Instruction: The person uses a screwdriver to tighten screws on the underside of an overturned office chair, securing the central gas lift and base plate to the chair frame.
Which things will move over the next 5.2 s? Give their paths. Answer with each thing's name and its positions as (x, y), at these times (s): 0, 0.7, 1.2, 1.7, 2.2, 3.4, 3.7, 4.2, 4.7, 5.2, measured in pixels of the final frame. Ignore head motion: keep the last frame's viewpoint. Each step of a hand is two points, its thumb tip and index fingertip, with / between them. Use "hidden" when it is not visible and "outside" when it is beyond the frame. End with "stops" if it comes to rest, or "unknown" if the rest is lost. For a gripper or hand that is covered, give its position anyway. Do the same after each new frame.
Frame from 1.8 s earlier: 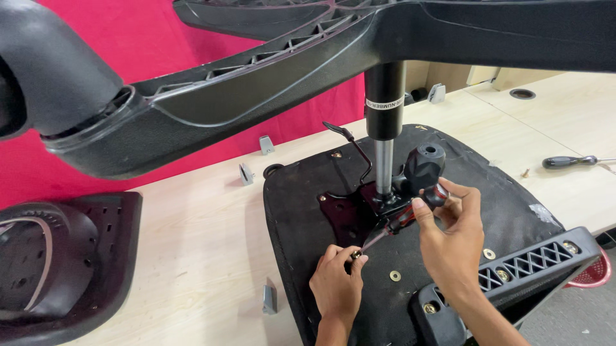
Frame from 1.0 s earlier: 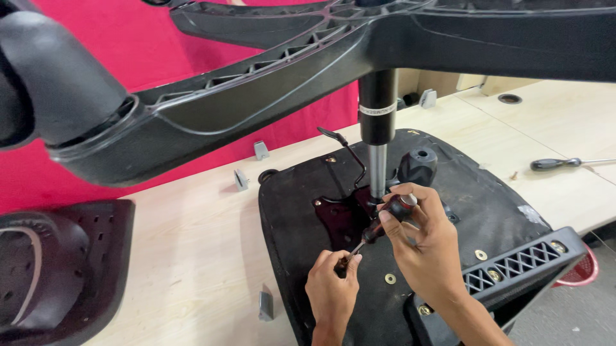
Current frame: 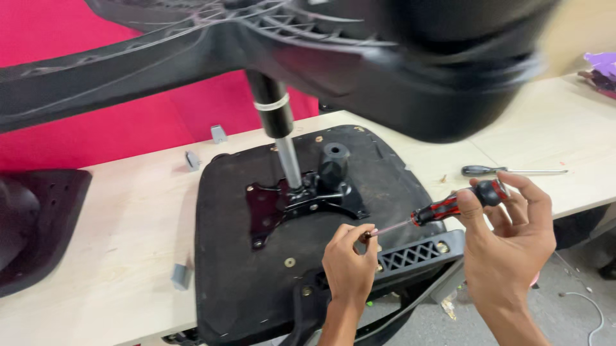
red and black screwdriver: (445, 209) (477, 204) (474, 187) (483, 188) (494, 173) (466, 204) (472, 203) (473, 203) (456, 192) (451, 194)
small metal screw: (369, 234) (405, 214) (412, 213) (409, 201) (405, 188) stops
left hand: (373, 235)/(372, 229) (404, 223)/(401, 209) (407, 218)/(393, 213) (400, 212)/(395, 201) (406, 235)/(403, 228) (423, 248)/(406, 234) (426, 247)/(407, 234) (428, 246)/(407, 233) (421, 242)/(411, 235) (419, 243)/(411, 239)
right hand: (461, 194)/(497, 174) (476, 200)/(496, 191) (481, 181)/(502, 175) (495, 177)/(515, 168) (502, 168)/(512, 137) (464, 205)/(469, 177) (470, 202)/(477, 176) (473, 206)/(478, 179) (443, 190)/(449, 168) (459, 190)/(455, 171)

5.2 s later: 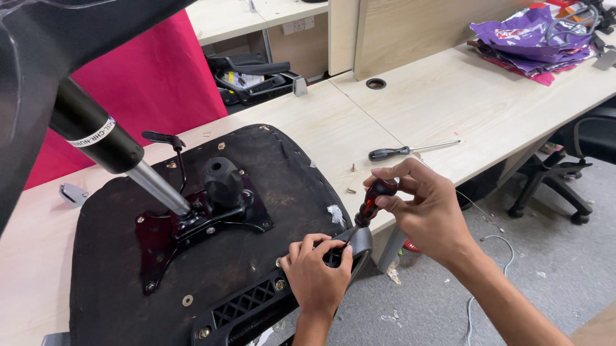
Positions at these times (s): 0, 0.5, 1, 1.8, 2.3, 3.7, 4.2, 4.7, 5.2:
red and black screwdriver: (370, 206) (363, 203) (346, 201) (354, 204) (358, 193) (353, 207) (363, 203) (360, 210) (365, 212)
left hand: (349, 251)/(343, 245) (347, 248)/(342, 242) (352, 249)/(344, 243) (358, 254)/(343, 244) (358, 254)/(344, 244) (327, 259)/(332, 248) (319, 259)/(324, 252) stops
right hand: (379, 201)/(374, 180) (353, 198)/(359, 174) (329, 208)/(327, 181) (357, 199)/(340, 181) (336, 196)/(337, 165) (345, 205)/(330, 182) (347, 200)/(341, 177) (362, 213)/(337, 200) (354, 167)/(358, 207)

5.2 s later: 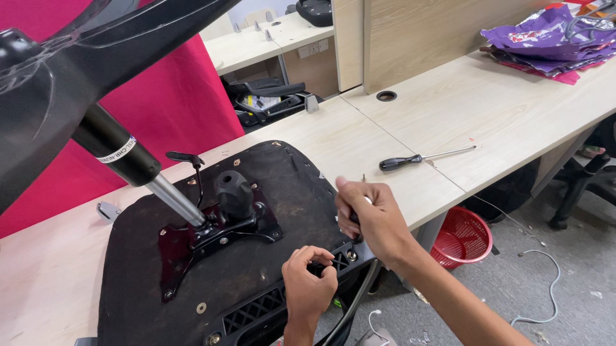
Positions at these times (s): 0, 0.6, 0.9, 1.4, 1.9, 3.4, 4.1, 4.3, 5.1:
red and black screwdriver: (357, 217) (351, 211) (343, 207) (336, 211) (354, 200) (340, 211) (341, 211) (343, 210) (343, 202)
left hand: (326, 269)/(329, 262) (342, 267)/(345, 261) (352, 263)/(348, 258) (353, 262)/(347, 254) (351, 262)/(348, 254) (350, 265)/(336, 267) (349, 265)/(342, 259) (349, 265)/(346, 256) (347, 265)/(345, 254)
right hand: (345, 174)/(351, 213) (331, 172)/(350, 194) (339, 156)/(331, 185) (319, 164)/(331, 201) (347, 159)/(340, 182) (315, 178)/(318, 217) (321, 181)/(323, 205) (323, 181)/(336, 200) (319, 177)/(331, 206)

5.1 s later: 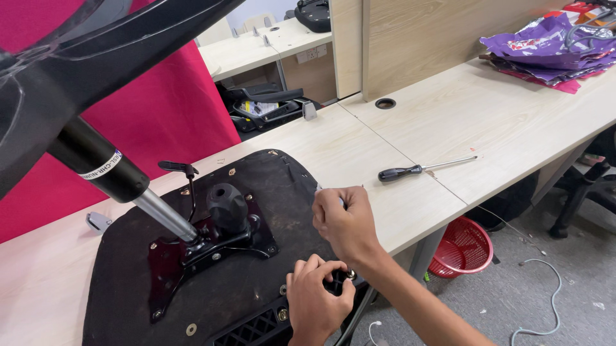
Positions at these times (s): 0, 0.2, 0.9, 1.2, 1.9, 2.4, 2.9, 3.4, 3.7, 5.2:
red and black screwdriver: (343, 221) (341, 230) (327, 250) (333, 215) (348, 212) (332, 231) (334, 238) (314, 256) (314, 234) (336, 227)
left hand: (347, 284)/(345, 272) (347, 285)/(346, 273) (350, 285)/(345, 269) (346, 285)/(342, 273) (345, 285)/(347, 271) (346, 285)/(346, 271) (345, 286)/(346, 272) (344, 281)/(334, 283) (344, 284)/(335, 280) (350, 278)/(339, 274)
right hand: (318, 194)/(330, 225) (311, 200)/(335, 223) (280, 229)/(317, 246) (306, 178)/(305, 209) (333, 167)/(323, 206) (296, 195)/(312, 225) (295, 204)/(321, 234) (265, 247)/(305, 260) (274, 220)/(302, 244) (297, 197)/(321, 238)

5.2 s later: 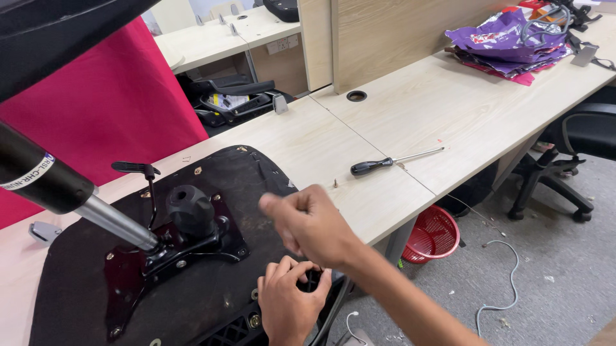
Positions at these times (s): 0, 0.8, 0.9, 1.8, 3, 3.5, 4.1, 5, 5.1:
red and black screwdriver: (308, 229) (294, 227) (304, 215) (314, 218) (303, 236) (320, 207) (308, 220) (316, 215) (319, 220)
right hand: (265, 199)/(292, 241) (259, 199)/(274, 237) (275, 184)/(278, 224) (283, 181)/(287, 219) (266, 212)/(281, 236) (302, 166)/(294, 203) (283, 167)/(283, 219) (286, 176)/(289, 218) (284, 180)/(292, 220)

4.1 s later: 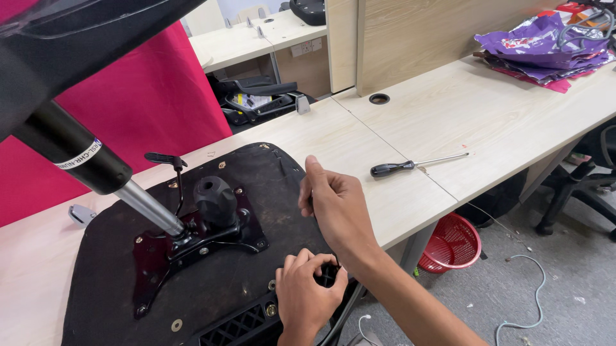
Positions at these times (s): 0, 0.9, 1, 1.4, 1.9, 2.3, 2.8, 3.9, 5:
red and black screwdriver: (329, 211) (337, 207) (340, 212) (320, 225) (300, 242) (333, 209) (326, 233) (315, 225) (339, 207)
left hand: (345, 272)/(336, 266) (345, 270)/(333, 265) (345, 269)/(335, 265) (345, 273)/(335, 268) (344, 274)/(323, 273) (344, 274)/(336, 266) (345, 273)/(336, 266) (344, 276)/(331, 271) (343, 274)/(335, 268)
right hand: (308, 158)/(304, 209) (310, 168)/(311, 209) (308, 172)/(314, 210) (280, 191)/(300, 224) (257, 223)/(290, 255) (312, 168)/(311, 213) (289, 194)/(311, 235) (277, 192)/(287, 233) (315, 169)/(313, 208)

